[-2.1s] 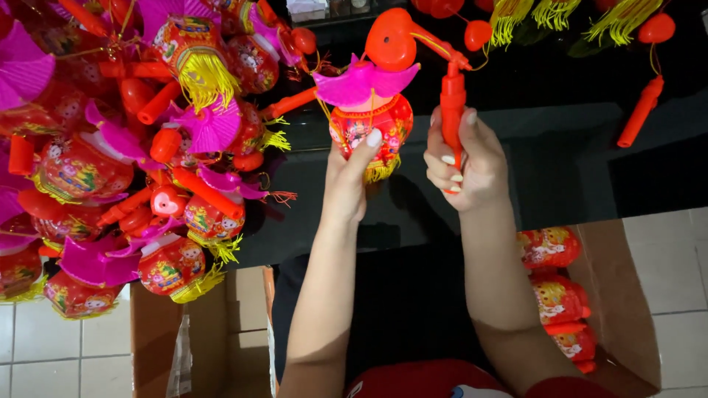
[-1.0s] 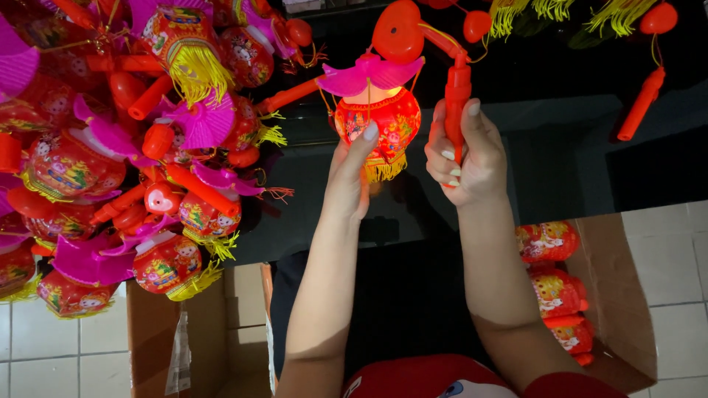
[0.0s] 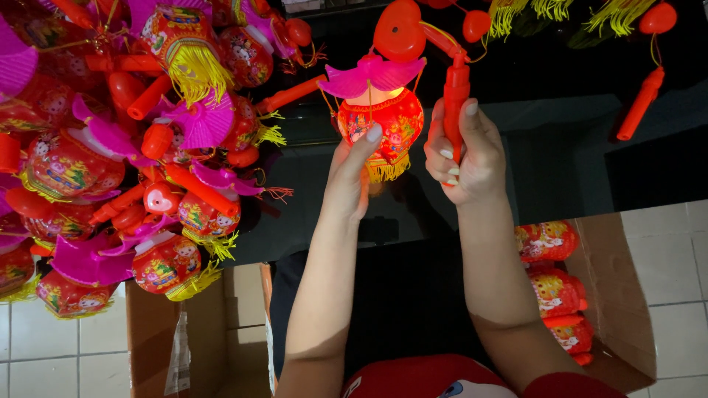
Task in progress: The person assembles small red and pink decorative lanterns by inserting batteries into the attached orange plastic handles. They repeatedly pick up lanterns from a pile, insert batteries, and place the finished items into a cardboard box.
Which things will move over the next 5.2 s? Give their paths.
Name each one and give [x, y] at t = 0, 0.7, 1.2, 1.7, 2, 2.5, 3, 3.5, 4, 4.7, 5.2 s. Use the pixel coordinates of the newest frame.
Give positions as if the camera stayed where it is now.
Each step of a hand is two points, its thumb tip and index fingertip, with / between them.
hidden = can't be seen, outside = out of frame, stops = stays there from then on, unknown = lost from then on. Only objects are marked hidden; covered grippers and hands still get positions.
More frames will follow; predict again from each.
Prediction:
red lantern with pink roof: [379, 117] [375, 117] [362, 149] [378, 134] [368, 131] [361, 146] [328, 134] [303, 139] [298, 141] [300, 154] [303, 156]
orange plastic handle tube: [456, 122] [447, 122] [448, 133] [447, 139] [424, 136] [410, 138] [401, 155] [389, 132] stops
left hand: [378, 128]/[379, 115] [381, 136]/[361, 103] [358, 202]/[329, 156] [394, 169]/[355, 116] [382, 121]/[361, 133] [389, 140]/[347, 166] [378, 129]/[383, 123] [340, 114]/[351, 103] [322, 116]/[339, 99] [318, 116]/[337, 97] [324, 118]/[343, 100]
right hand: [474, 100]/[439, 126] [458, 107]/[427, 117] [448, 170]/[455, 141] [459, 125]/[448, 103] [431, 100]/[401, 110] [406, 112]/[392, 115] [395, 141]/[380, 146] [381, 144]/[386, 114] [399, 150]/[413, 121] [402, 140]/[401, 131] [394, 143]/[397, 125]

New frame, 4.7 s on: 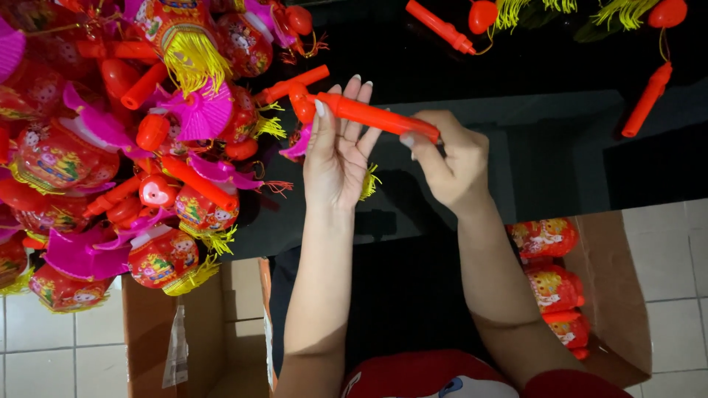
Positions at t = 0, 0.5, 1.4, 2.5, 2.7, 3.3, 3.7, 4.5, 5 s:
red lantern with pink roof: [301, 146] [304, 148] [300, 153] [324, 159] [324, 166] [323, 162] [323, 167] [347, 170] [330, 165]
orange plastic handle tube: [389, 122] [391, 127] [382, 137] [476, 78] [385, 133] [404, 134] [405, 141] [419, 99] [470, 113]
blue and white battery: hidden hidden [330, 105] [365, 141] [364, 125] [380, 135] [391, 131] [401, 90] [391, 110]
blue and white battery: hidden hidden hidden [379, 150] [375, 134] [386, 121] hidden hidden [416, 113]
left hand: [321, 107]/[340, 87] [327, 109]/[346, 90] [312, 107]/[331, 90] [350, 111]/[378, 111] [349, 109]/[368, 104] [356, 101]/[368, 96] [368, 101]/[380, 101] [349, 102]/[367, 97] [344, 106]/[363, 97]
right hand: [407, 132]/[406, 124] [399, 136]/[403, 117] [398, 151]/[398, 140] [510, 31]/[502, 22] [355, 137]/[371, 114] [385, 130]/[381, 117] [379, 141]/[379, 131] [410, 100]/[420, 99] [494, 108]/[479, 98]

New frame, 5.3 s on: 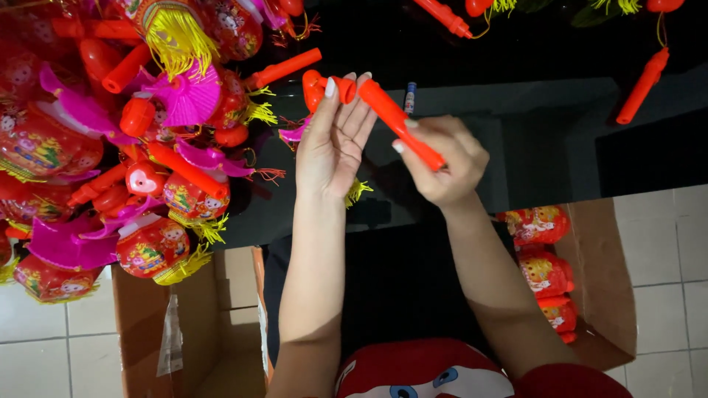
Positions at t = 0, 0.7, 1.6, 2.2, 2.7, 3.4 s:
red lantern with pink roof: [321, 153] [326, 153] [339, 150] [345, 151] [341, 144] [358, 127]
orange plastic handle tube: [402, 124] [392, 123] [391, 120] [392, 123] [388, 121] [440, 133]
left hand: [332, 88]/[354, 77] [340, 89]/[354, 77] [337, 90]/[346, 76] [343, 92]/[351, 75] [343, 95]/[352, 79] [387, 168]/[381, 155]
right hand: [395, 142]/[408, 126] [404, 134]/[408, 126] [402, 142]/[421, 124] [389, 141]/[402, 142] [391, 140]/[409, 116] [458, 160]/[439, 162]

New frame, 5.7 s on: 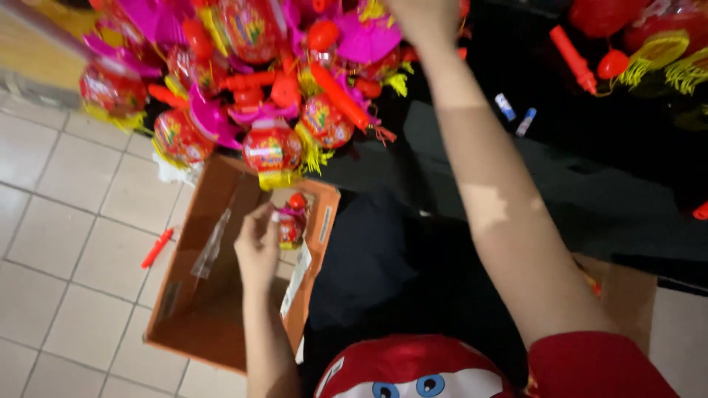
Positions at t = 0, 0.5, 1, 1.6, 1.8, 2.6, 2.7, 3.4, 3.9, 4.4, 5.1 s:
red lantern with pink roof and handle: hidden hidden hidden [616, 91] [589, 98] [556, 129] [549, 130] [525, 140] [515, 179] [530, 134] [521, 99]
left hand: [274, 217]/[270, 206] [320, 200]/[312, 181] outside [511, 77]/[527, 29] [519, 73]/[512, 30] [556, 110]/[552, 85] [557, 111]/[557, 87] [503, 114]/[497, 90] [515, 140]/[510, 116] [529, 100]/[520, 81] [504, 70]/[496, 74]

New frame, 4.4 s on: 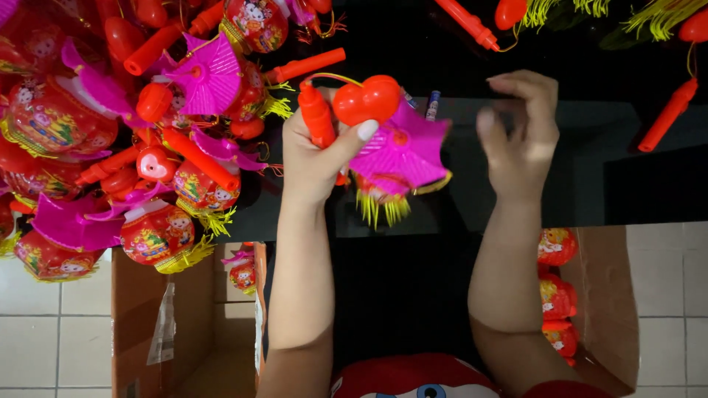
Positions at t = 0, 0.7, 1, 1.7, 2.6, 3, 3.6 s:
red lantern with pink roof and handle: [393, 160] [377, 116] [379, 116] [420, 145] [445, 134] [469, 130] [468, 139]
left hand: [376, 123]/[360, 103] [336, 96]/[335, 101] [338, 97]/[339, 93] [382, 122]/[382, 99] [399, 129]/[384, 99] [395, 142]/[389, 113] [379, 120]/[383, 104]
right hand: [477, 120]/[489, 92] [425, 156]/[437, 153] [403, 174]/[424, 159] [419, 182]/[453, 74] [453, 140]/[478, 68] [490, 127]/[519, 59] [517, 138]/[524, 59]

